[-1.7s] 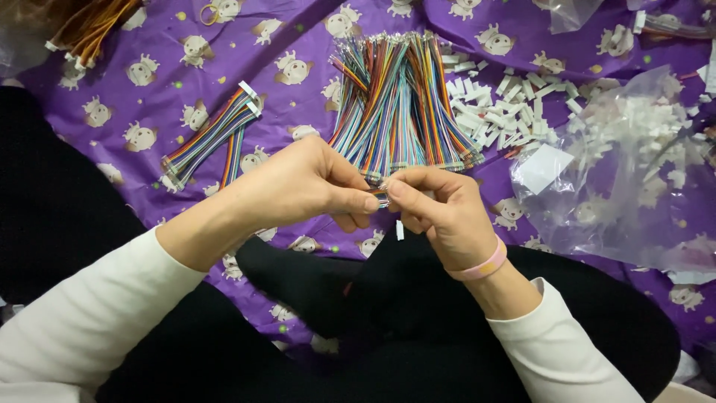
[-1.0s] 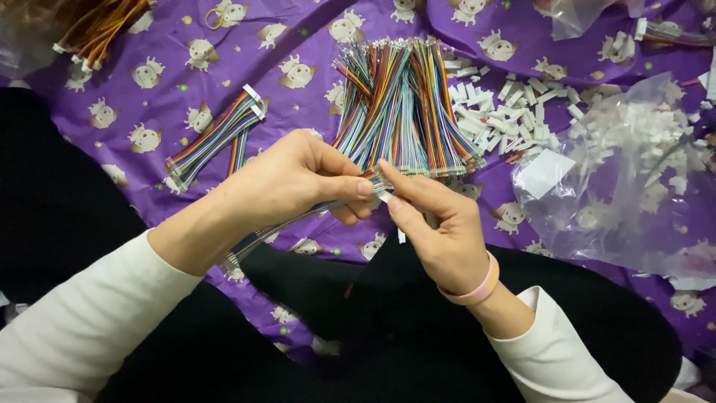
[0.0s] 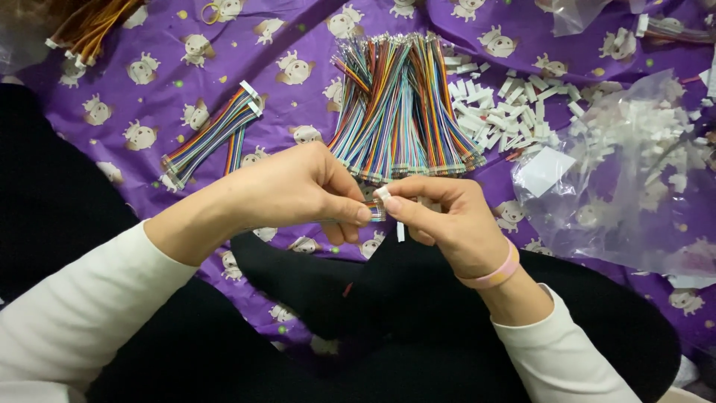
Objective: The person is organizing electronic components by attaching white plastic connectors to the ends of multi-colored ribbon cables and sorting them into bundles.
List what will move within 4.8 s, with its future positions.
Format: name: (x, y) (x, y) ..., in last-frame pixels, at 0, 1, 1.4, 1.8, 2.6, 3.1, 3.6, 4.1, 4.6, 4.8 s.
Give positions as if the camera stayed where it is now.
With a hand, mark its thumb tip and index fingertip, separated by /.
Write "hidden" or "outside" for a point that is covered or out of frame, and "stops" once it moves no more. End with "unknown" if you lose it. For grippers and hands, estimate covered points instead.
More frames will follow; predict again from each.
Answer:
rainbow ribbon cable: (313, 218) (303, 218) (304, 215) (307, 217) (365, 206) (320, 215) (364, 207) (364, 210) (369, 202) (367, 201)
left hand: (365, 219)/(367, 225) (363, 218)/(366, 225) (363, 217)/(362, 223) (363, 219)/(359, 226) (354, 212)/(356, 225) (355, 215)/(353, 226) (352, 211)/(353, 222) (357, 219)/(357, 230) (356, 211)/(359, 220) (358, 209)/(361, 218)
right hand: (393, 203)/(384, 188) (393, 207)/(387, 187) (391, 210)/(385, 190) (390, 213)/(384, 192) (380, 207)/(380, 191) (378, 213)/(378, 197) (378, 208)/(379, 196) (380, 209)/(376, 192) (383, 199)/(381, 181) (381, 198)/(379, 181)

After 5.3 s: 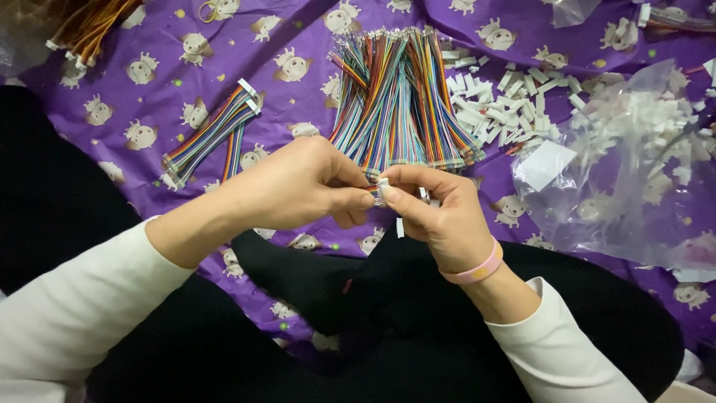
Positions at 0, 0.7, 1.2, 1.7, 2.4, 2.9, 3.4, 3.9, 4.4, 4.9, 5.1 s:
rainbow ribbon cable: (373, 194) (368, 199) (329, 201) (332, 205) (368, 197) (320, 177) (295, 186) (295, 191) (282, 199) (329, 170) (317, 175)
white plastic connector: (383, 189) (382, 193) (385, 193) (384, 193) (383, 194) (386, 191) (384, 189) (383, 192) (377, 202) (384, 145) (381, 99)
small bunch of white connectors: (425, 196) (425, 198) (426, 194) (426, 197) (428, 201) (430, 198) (428, 198) (425, 201) (415, 209) stops
left hand: (362, 201)/(373, 206) (355, 199)/(362, 216) (357, 179)/(367, 183) (353, 189)/(356, 197) (355, 189)/(356, 200) (357, 189)/(352, 193) (363, 194)/(347, 208) (364, 195)/(350, 212) (360, 195)/(361, 214) (343, 169)/(353, 180) (352, 144)/(364, 151)
right hand: (384, 190)/(383, 174) (389, 197)/(381, 182) (391, 198)/(381, 188) (390, 199)/(380, 185) (386, 201)/(381, 188) (392, 198)/(384, 183) (389, 196)/(382, 182) (387, 201)/(382, 187) (376, 201)/(375, 193) (418, 149)/(392, 151) (405, 160)/(374, 163)

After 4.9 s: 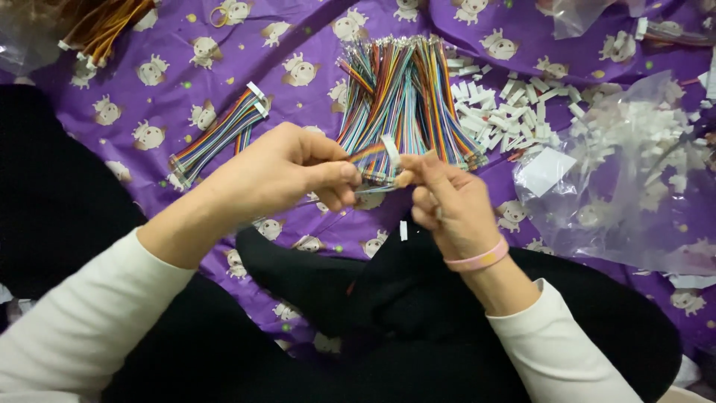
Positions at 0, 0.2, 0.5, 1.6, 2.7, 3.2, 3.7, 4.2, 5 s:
rainbow ribbon cable: (336, 174) (323, 178) (361, 206) (364, 202) (318, 204) (312, 207) (306, 202) (303, 190) (319, 182)
white plastic connector: (390, 150) (388, 105) (378, 116) (426, 138) (395, 187) stops
small bunch of white connectors: (418, 216) (418, 217) hidden hidden (437, 192) (432, 192) (435, 196) (434, 201) (433, 203)
left hand: (349, 173)/(359, 183) (358, 148)/(370, 155) (373, 171)/(378, 168) (355, 229)/(356, 236) (372, 217)/(376, 222) (366, 212)/(362, 228) (362, 203)/(355, 218) (364, 198)/(355, 211) (365, 199)/(376, 198)
right hand: (423, 154)/(397, 156) (410, 165)/(380, 166) (410, 169)/(398, 179) (433, 160)/(435, 161) (400, 186)/(397, 179) (399, 191)/(388, 185) (395, 193)/(390, 185) (395, 189)/(394, 181) (399, 188)/(396, 178)

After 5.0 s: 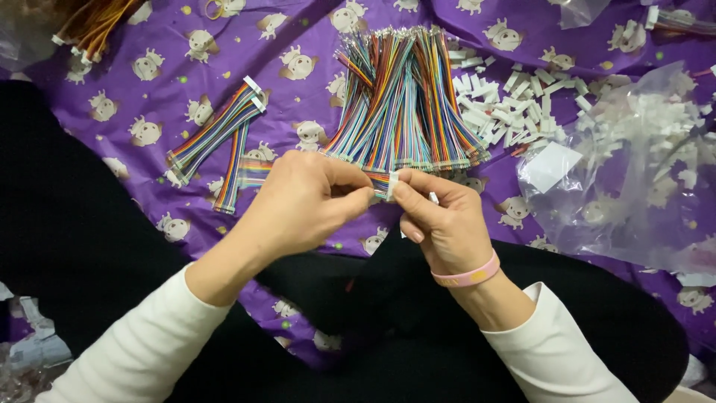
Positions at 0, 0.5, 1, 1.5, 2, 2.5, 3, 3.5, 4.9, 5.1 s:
rainbow ribbon cable: (319, 179) (326, 174) (321, 179) (319, 171) (318, 172) (318, 174) (318, 173) (318, 172) (338, 164) (335, 169)
white plastic connector: (393, 185) (396, 181) (399, 180) (402, 175) (403, 175) (402, 177) (401, 176) (403, 176) (405, 164) (400, 168)
small bunch of white connectors: (434, 198) (438, 195) (441, 191) (444, 186) (444, 186) (446, 188) (444, 188) (446, 187) (442, 180) (437, 182)
left hand: (365, 196)/(376, 194) (364, 194)/(371, 195) (366, 183)/(376, 200) (370, 182)/(375, 186) (371, 179)/(375, 183) (371, 177)/(372, 178) (371, 177)/(370, 177) (372, 178)/(370, 177) (391, 173)/(399, 178) (389, 174)/(398, 180)
right hand: (399, 184)/(397, 174) (403, 182)/(402, 170) (407, 179)/(403, 167) (411, 174)/(405, 161) (411, 174)/(404, 162) (410, 176)/(405, 162) (408, 175)/(404, 163) (410, 174)/(405, 161) (407, 167)/(406, 157) (403, 167)/(403, 159)

